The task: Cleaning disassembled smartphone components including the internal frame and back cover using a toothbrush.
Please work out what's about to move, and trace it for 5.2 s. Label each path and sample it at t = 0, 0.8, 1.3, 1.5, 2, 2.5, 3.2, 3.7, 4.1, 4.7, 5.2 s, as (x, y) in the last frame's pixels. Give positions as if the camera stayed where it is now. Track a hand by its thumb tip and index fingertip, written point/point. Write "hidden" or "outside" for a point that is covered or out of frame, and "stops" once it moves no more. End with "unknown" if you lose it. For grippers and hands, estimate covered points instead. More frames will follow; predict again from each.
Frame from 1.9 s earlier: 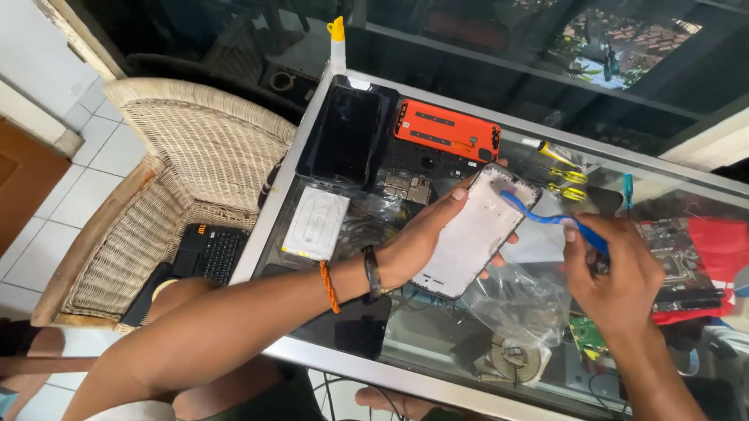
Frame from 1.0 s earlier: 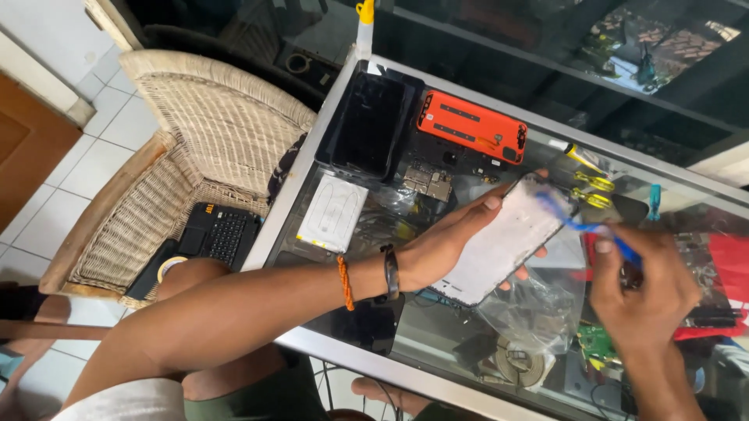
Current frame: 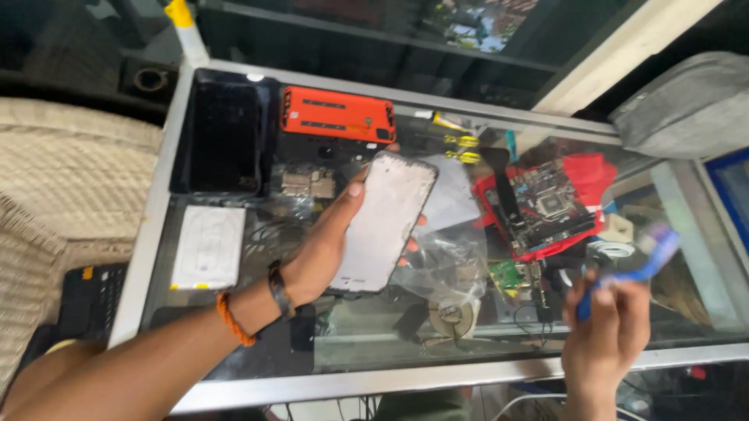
silver smartphone internal frame: (383, 222) (371, 208) (363, 198) (361, 190) (351, 183) (350, 181) (353, 185) (346, 175) (345, 173) (395, 202) (407, 218)
blue toothbrush: (620, 277) (449, 187) (422, 214) (403, 246) (411, 228) (390, 256) (392, 288) (415, 247) (417, 231) (458, 183) (458, 181)
left hand: (357, 188)/(399, 170) (344, 172)/(394, 167) (337, 167)/(376, 141) (331, 160)/(389, 151) (315, 152)/(371, 138) (314, 152)/(377, 146) (323, 152)/(381, 149) (306, 147)/(376, 140) (300, 144)/(372, 136) (347, 172)/(369, 146) (408, 236)/(398, 160)
right hand: (602, 290)/(606, 292) (467, 198)/(467, 184) (436, 228)/(439, 207) (417, 258)/(407, 252) (428, 243)/(422, 230) (407, 260)/(404, 248) (413, 268)/(411, 265) (428, 253)/(417, 239) (434, 233)/(422, 225) (426, 228)/(437, 219) (430, 231)/(440, 214)

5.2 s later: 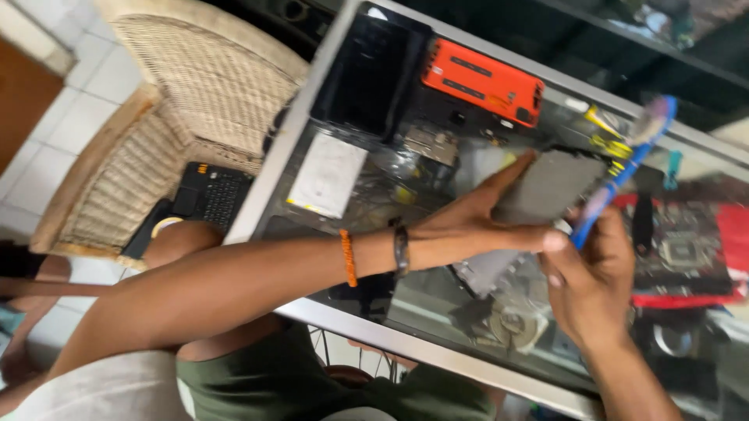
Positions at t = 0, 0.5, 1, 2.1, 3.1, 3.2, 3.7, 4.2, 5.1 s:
silver smartphone internal frame: (532, 214) (511, 171) (515, 192) (513, 196) (512, 209) (509, 205) (510, 201) (507, 193) (507, 195)
blue toothbrush: (609, 193) (619, 181) (580, 182) hidden (587, 177) (600, 182) (620, 186) (598, 200) (650, 191)
left hand: (548, 235)/(542, 149) (490, 139)/(551, 152) (504, 152)/(554, 188) (499, 155)/(549, 188) (505, 166)/(550, 204) (502, 161)/(545, 207) (503, 162)/(546, 196) (492, 152)/(543, 192) (493, 154)/(546, 185)
right hand: (551, 237)/(569, 222) (611, 207)/(606, 198) (595, 197)/(601, 186) outside/(461, 390) (597, 192)/(601, 179) (606, 198)/(606, 184) (623, 195)/(621, 184) (620, 212)/(610, 194) (646, 198)/(639, 186)

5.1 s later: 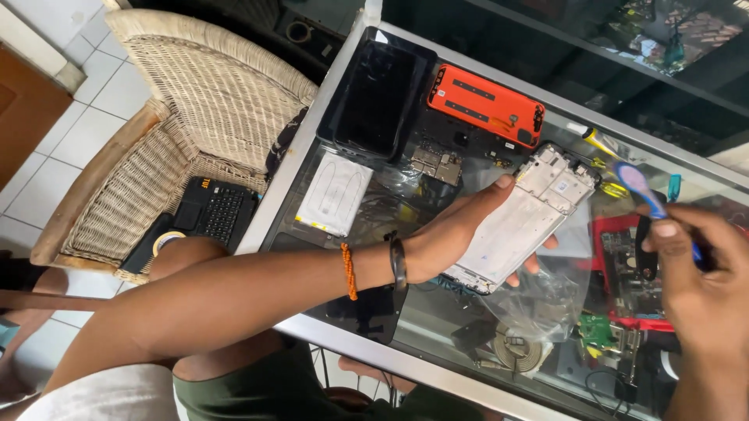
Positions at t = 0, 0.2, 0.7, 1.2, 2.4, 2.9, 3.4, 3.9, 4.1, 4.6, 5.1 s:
silver smartphone internal frame: (521, 219) (517, 222) (519, 223) (519, 204) (516, 202) (514, 202) (516, 209) (515, 214) (516, 211) (513, 203) (512, 195)
blue toothbrush: (661, 216) (621, 210) (611, 219) (577, 228) (547, 269) (554, 271) (551, 297) (574, 267) (601, 244) (584, 265) (574, 284)
left hand: (508, 180)/(558, 209) (508, 178)/(558, 213) (507, 180)/(555, 218) (493, 164)/(551, 199) (490, 161)/(547, 177) (488, 159)/(550, 176) (491, 165)/(556, 195) (492, 169)/(553, 194) (492, 168)/(549, 186) (484, 159)/(551, 186) (483, 152)/(551, 173)
right hand: (657, 224)/(649, 212) (618, 221)/(638, 207) (613, 235)/(621, 224) (591, 242)/(590, 230) (558, 282)/(548, 277) (565, 286)/(555, 276) (566, 314)/(553, 305) (590, 285)/(577, 270) (608, 261)/(609, 253) (592, 278)/(584, 271) (586, 305)/(577, 288)

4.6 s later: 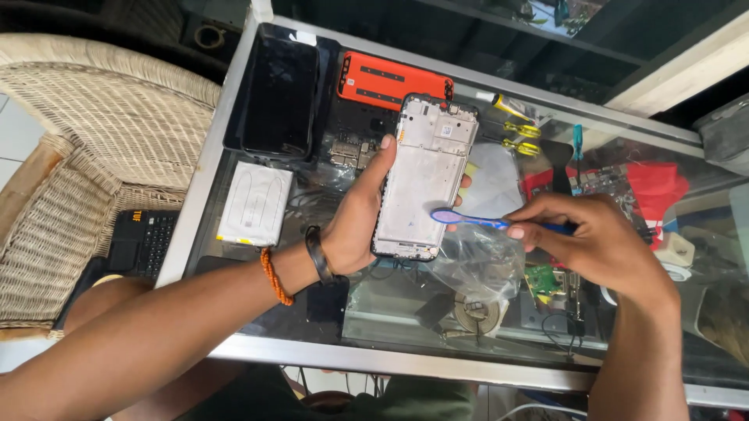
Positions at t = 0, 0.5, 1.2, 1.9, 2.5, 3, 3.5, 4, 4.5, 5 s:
silver smartphone internal frame: (425, 178) (421, 171) (419, 173) (416, 168) (415, 165) (416, 168) (436, 200) (440, 205) (434, 200) (432, 196)
blue toothbrush: (503, 223) (497, 243) (462, 245) (439, 249) (512, 202) (506, 196) (491, 191) (549, 163) (538, 162) (566, 155)
left hand: (386, 140)/(459, 155) (382, 134)/(454, 143) (379, 137)/(451, 144) (373, 134)/(448, 145) (370, 130)/(447, 148) (374, 135)/(443, 143) (405, 159)/(472, 186) (418, 167)/(476, 188) (409, 156)/(474, 178) (404, 152)/(470, 178)
right hand: (511, 234)/(505, 229) (510, 260)/(501, 246) (473, 254)/(468, 251) (449, 253)/(447, 255) (516, 215)/(521, 203) (507, 210)/(515, 196) (500, 201)/(506, 187) (551, 172)/(563, 171) (546, 167)/(546, 167) (567, 163)/(578, 170)

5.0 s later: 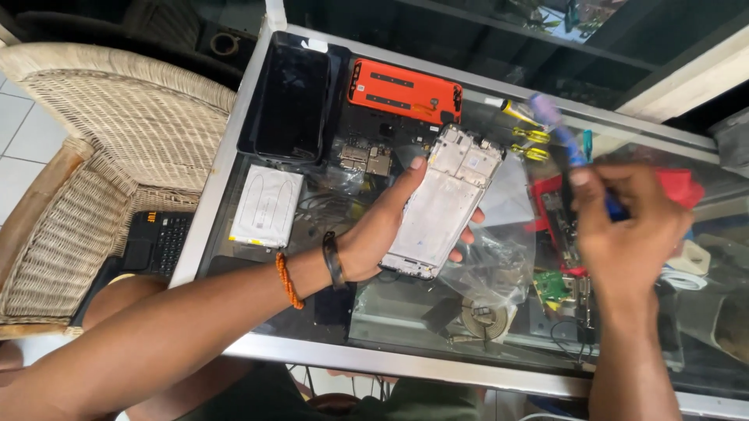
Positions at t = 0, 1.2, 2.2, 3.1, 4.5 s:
blue toothbrush: (578, 161) (523, 183) (549, 174) (678, 186) hidden
left hand: (415, 160)/(481, 185) (418, 161)/(482, 187) (413, 159)/(478, 177) (415, 158)/(475, 170) (439, 180)/(451, 146)
right hand: (579, 169)/(590, 177) (527, 192)/(536, 192) (557, 183)/(547, 186) (687, 199)/(672, 196) (586, 176)/(575, 173)

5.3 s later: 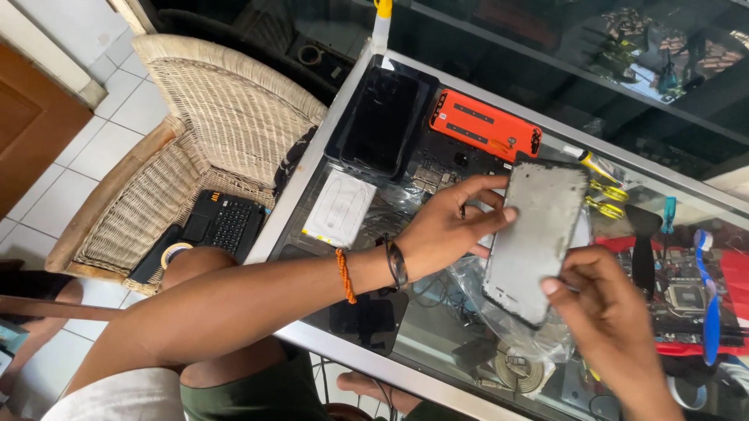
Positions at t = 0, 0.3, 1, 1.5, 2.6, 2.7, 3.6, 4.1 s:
silver smartphone internal frame: (535, 242) (541, 247) (544, 268) (537, 228) (537, 238) (538, 237) (523, 235) (522, 232)
left hand: (513, 216)/(514, 183) (515, 225)/(524, 186) (542, 306)/(562, 214) (540, 274)/(529, 162) (495, 176)/(505, 154) (491, 183)/(508, 155) (487, 180)/(509, 163) (485, 177)/(508, 164)
right hand: (546, 291)/(555, 273) (577, 264)/(569, 260) (542, 283)/(557, 273) (516, 296)/(548, 236) (550, 281)/(549, 234) (552, 282)/(549, 234) (534, 269)/(532, 231) (532, 266)/(529, 228)

